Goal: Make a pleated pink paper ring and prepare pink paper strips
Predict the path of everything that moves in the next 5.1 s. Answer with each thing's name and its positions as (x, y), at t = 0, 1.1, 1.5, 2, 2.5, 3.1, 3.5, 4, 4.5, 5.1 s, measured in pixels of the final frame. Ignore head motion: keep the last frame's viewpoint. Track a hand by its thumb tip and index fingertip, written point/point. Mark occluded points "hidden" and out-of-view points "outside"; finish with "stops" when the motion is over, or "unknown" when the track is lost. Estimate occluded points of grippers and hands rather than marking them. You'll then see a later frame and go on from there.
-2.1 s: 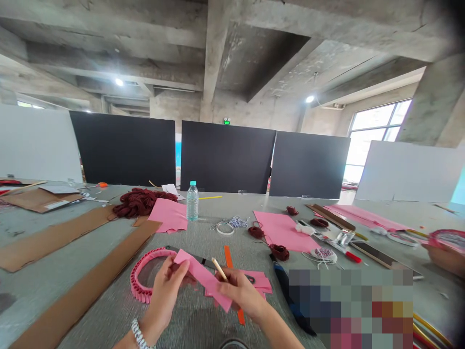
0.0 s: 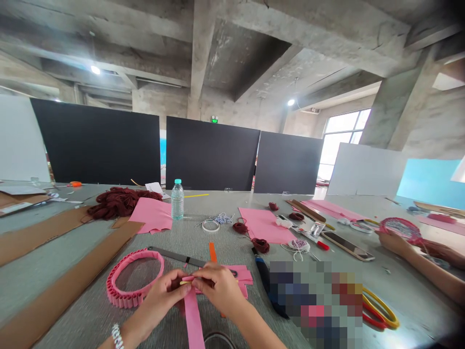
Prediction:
thin wooden stick: (207, 277) (209, 282) (212, 274) (210, 280) (209, 287) (208, 290) (210, 288) stops
pink paper strip: (193, 316) (186, 321) (194, 307) (176, 319) (188, 321) (178, 319) (181, 319) (184, 316) stops
left hand: (193, 284)/(193, 285) (190, 284)/(191, 293) (179, 266)/(182, 272) (185, 277)/(187, 281) (187, 277)/(189, 291) (187, 279)/(191, 288) (189, 282)/(191, 292) (189, 282)/(190, 292) (189, 284)/(189, 293) (189, 285)/(190, 296)
right hand: (195, 281)/(189, 280) (197, 284)/(186, 277) (203, 273)/(195, 265) (199, 271)/(192, 278) (195, 282)/(187, 287) (193, 288)/(188, 295) (196, 286)/(190, 289) (197, 283)/(191, 288) (197, 285)/(192, 292) (199, 290)/(192, 291)

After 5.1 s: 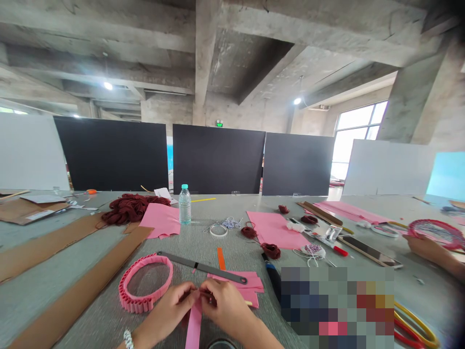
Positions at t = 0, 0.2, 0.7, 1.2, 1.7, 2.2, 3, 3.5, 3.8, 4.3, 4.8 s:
thin wooden stick: (221, 297) (221, 298) (220, 299) (220, 299) (222, 296) (222, 297) (225, 285) (214, 284) (212, 285) (213, 284) (217, 285)
pink paper strip: (195, 324) (193, 324) (191, 325) (193, 321) (193, 320) (190, 322) (190, 314) (195, 312) (195, 311) (196, 314) (199, 313)
left hand: (196, 291)/(198, 302) (198, 292)/(198, 302) (198, 295)/(197, 302) (194, 286)/(194, 293) (194, 285)/(192, 298) (197, 289)/(198, 297) (194, 280)/(191, 292) (198, 288)/(196, 296) (199, 288)/(197, 295) (199, 286)/(200, 291) (194, 281)/(199, 287)
right hand: (207, 297)/(200, 298) (207, 300)/(202, 299) (205, 299)/(199, 303) (204, 295)/(201, 301) (204, 292)/(199, 298) (205, 292)/(201, 299) (213, 285)/(209, 288) (198, 289)/(199, 288) (199, 290)/(200, 289) (199, 286)/(202, 286) (201, 285)/(204, 284)

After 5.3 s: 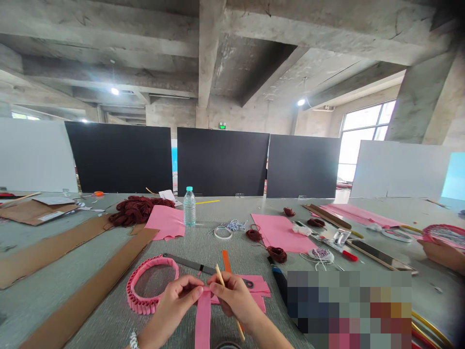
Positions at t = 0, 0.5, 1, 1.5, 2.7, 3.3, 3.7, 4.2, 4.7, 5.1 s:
pink paper strip: (203, 319) (208, 319) (205, 319) (206, 315) (207, 307) (206, 303) (207, 301) (206, 298) stops
right hand: (211, 282)/(210, 283) (212, 289)/(213, 289) (208, 286)/(211, 285) (206, 290)/(209, 292) (208, 292)/(210, 291) (207, 291)/(210, 289) (207, 290)/(210, 291) (209, 288)/(210, 292) (204, 295)/(204, 290) (205, 292)/(202, 291)

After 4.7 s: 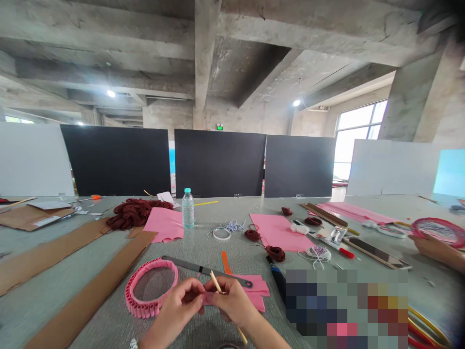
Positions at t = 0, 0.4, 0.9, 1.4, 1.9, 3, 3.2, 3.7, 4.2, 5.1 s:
pleated pink paper ring: (151, 288) (151, 288) (151, 288) (154, 286) (190, 271) (188, 278) (188, 278) (178, 270) (164, 280) (165, 283)
thin wooden stick: (227, 306) (228, 306) (228, 305) (232, 304) (232, 305) (229, 300) (228, 299) (234, 280) (240, 299) (238, 290)
pink paper strip: (208, 298) (205, 298) (204, 297) (213, 283) (215, 274) (203, 293) (203, 293) hidden hidden hidden
left hand: (206, 294)/(206, 297) (206, 296)/(205, 299) (206, 298)/(206, 301) (149, 306)/(152, 296) (193, 283)/(192, 291) (203, 298)/(201, 304) (202, 300)/(203, 304) (191, 293)/(193, 291) (186, 297)/(187, 262) (204, 295)/(208, 287)
right hand: (203, 297)/(203, 292) (204, 294)/(201, 293) (206, 299)/(200, 303) (213, 277)/(214, 287) (221, 274)/(217, 281) (208, 294)/(203, 294) (209, 294)/(205, 299) (217, 280)/(223, 283) (221, 303)/(222, 297) (225, 275)/(218, 274)

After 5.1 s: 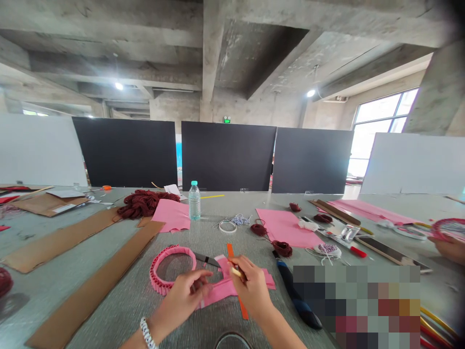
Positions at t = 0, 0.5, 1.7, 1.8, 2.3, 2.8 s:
thin wooden stick: (245, 281) (252, 276) (238, 285) (237, 286) (236, 282) (234, 291)
pink paper strip: (226, 270) (240, 289) (220, 306) (219, 306) (217, 310) (214, 316)
left hand: (211, 283)/(214, 276) (213, 308)/(218, 313) (214, 279)/(218, 285) (214, 280)/(218, 285) (213, 283)/(215, 292) (210, 289)/(217, 298)
right hand: (232, 266)/(225, 265) (239, 258)/(237, 254) (218, 278)/(217, 277) (217, 281)/(217, 279) (223, 276)/(215, 274) (221, 289)/(212, 289)

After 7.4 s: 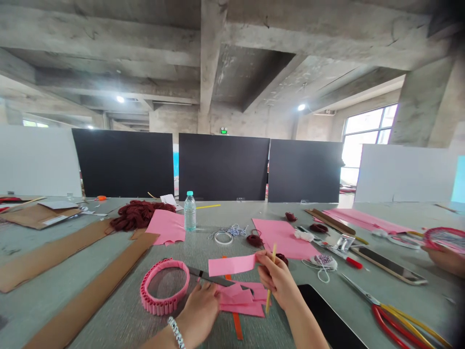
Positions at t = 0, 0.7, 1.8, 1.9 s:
thin wooden stick: (270, 279) (244, 277) (258, 271) (256, 276)
pink paper strip: (234, 265) (229, 289) (238, 289) (238, 289)
metal ruler: (214, 279) hidden (222, 274) (221, 278)
right hand: (258, 252)/(258, 259) (234, 273)/(233, 279) (252, 273)/(247, 275) (252, 278)/(247, 283)

